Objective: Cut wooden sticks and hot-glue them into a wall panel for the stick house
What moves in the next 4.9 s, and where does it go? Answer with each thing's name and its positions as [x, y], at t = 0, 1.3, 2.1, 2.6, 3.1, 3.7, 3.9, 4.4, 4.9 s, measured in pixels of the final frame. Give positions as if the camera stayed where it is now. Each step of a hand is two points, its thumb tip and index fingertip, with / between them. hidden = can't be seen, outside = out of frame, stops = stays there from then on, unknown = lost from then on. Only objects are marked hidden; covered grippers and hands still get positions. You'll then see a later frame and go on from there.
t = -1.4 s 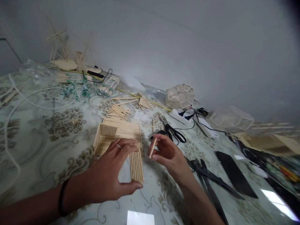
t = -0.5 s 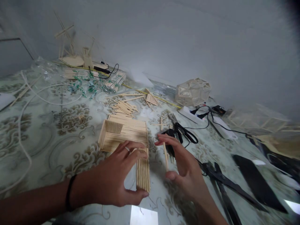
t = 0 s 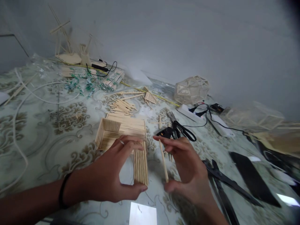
single wooden stick: [164, 161] [151, 166] [151, 166] hidden hidden hidden hidden hidden hidden
left hand: [140, 186]/[145, 153] [139, 186]/[148, 155] [139, 188]/[148, 153] [137, 183]/[148, 154] [135, 180]/[148, 152] stops
right hand: [165, 194]/[164, 142] [146, 209]/[158, 142] [149, 204]/[158, 141] [145, 192]/[155, 141] [145, 195]/[149, 143] [142, 186]/[149, 145] [143, 182]/[150, 143] [142, 184]/[150, 144] [139, 181]/[147, 144]

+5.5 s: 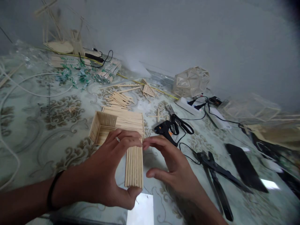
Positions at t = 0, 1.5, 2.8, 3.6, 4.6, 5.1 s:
small panel of glued wooden sticks: [134, 164] [127, 172] stops
left hand: [130, 180]/[145, 148] [128, 188]/[134, 160] [126, 183]/[132, 159] [127, 186]/[133, 161] [124, 167]/[132, 160] [125, 161]/[135, 160]
right hand: [144, 176]/[143, 143] [136, 171]/[135, 160] [133, 180]/[133, 156] [134, 179]/[136, 162] [135, 179]/[136, 161] [134, 179]/[137, 164]

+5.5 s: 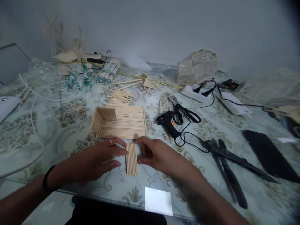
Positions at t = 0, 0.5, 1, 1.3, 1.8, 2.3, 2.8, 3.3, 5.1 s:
small panel of glued wooden sticks: [131, 159] [131, 159] [132, 159] [132, 158] [132, 162] [129, 151] [110, 132] [107, 131] [99, 137]
left hand: [117, 160]/[128, 156] [92, 143]/[91, 116] unknown
right hand: [139, 161]/[134, 147] [140, 163]/[132, 143] [141, 180]/[124, 145] [140, 172]/[123, 144] [141, 176]/[124, 146] [136, 160]/[126, 136] [119, 136]/[100, 126] [116, 136]/[104, 134] [107, 140]/[97, 132]

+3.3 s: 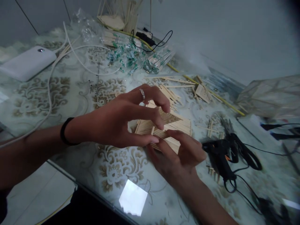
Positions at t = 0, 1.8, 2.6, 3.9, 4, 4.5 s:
small panel of glued wooden sticks: [160, 141] [155, 149] [156, 146] [154, 142] [157, 144] [149, 141]
left hand: [157, 138]/[161, 135] [152, 135]/[144, 143] [152, 135]/[144, 138] unknown
right hand: [154, 143]/[149, 139] [147, 147]/[156, 142] [144, 146]/[141, 135] [145, 143]/[144, 131] [146, 144]/[145, 131] [159, 144]/[152, 132]

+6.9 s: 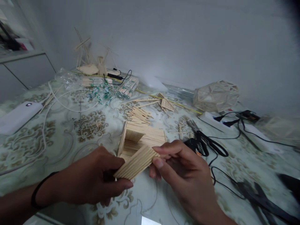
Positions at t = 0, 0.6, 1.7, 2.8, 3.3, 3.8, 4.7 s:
small panel of glued wooden sticks: [136, 164] [133, 162] [132, 163] [132, 160] [135, 166] [134, 160] [132, 170]
left hand: [132, 188]/[114, 191] [129, 194]/[114, 192] [128, 185]/[122, 192] [130, 183]/[129, 187] [133, 193]/[129, 197] [134, 185]/[120, 195] [133, 199]/[135, 196]
right hand: [150, 157]/[153, 155] [152, 154]/[151, 154] [144, 157]/[145, 170] [142, 157]/[142, 173] [143, 161]/[153, 173] [147, 157]/[147, 173] [133, 168]/[146, 178]

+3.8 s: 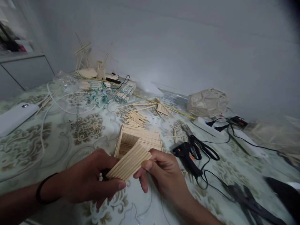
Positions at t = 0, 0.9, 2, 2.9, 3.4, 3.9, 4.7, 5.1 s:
small panel of glued wooden sticks: [129, 162] [127, 172] [126, 166] [127, 164] [132, 161] [118, 169] [130, 165] [133, 164]
left hand: [128, 187]/[114, 198] [127, 201]/[129, 199] unknown
right hand: [141, 159]/[141, 175] [127, 170]/[140, 180] [138, 159]/[141, 171] [126, 172]/[135, 179] [151, 149]/[149, 151] [127, 173]/[131, 173] [126, 163]/[123, 166] [126, 163]/[124, 166]

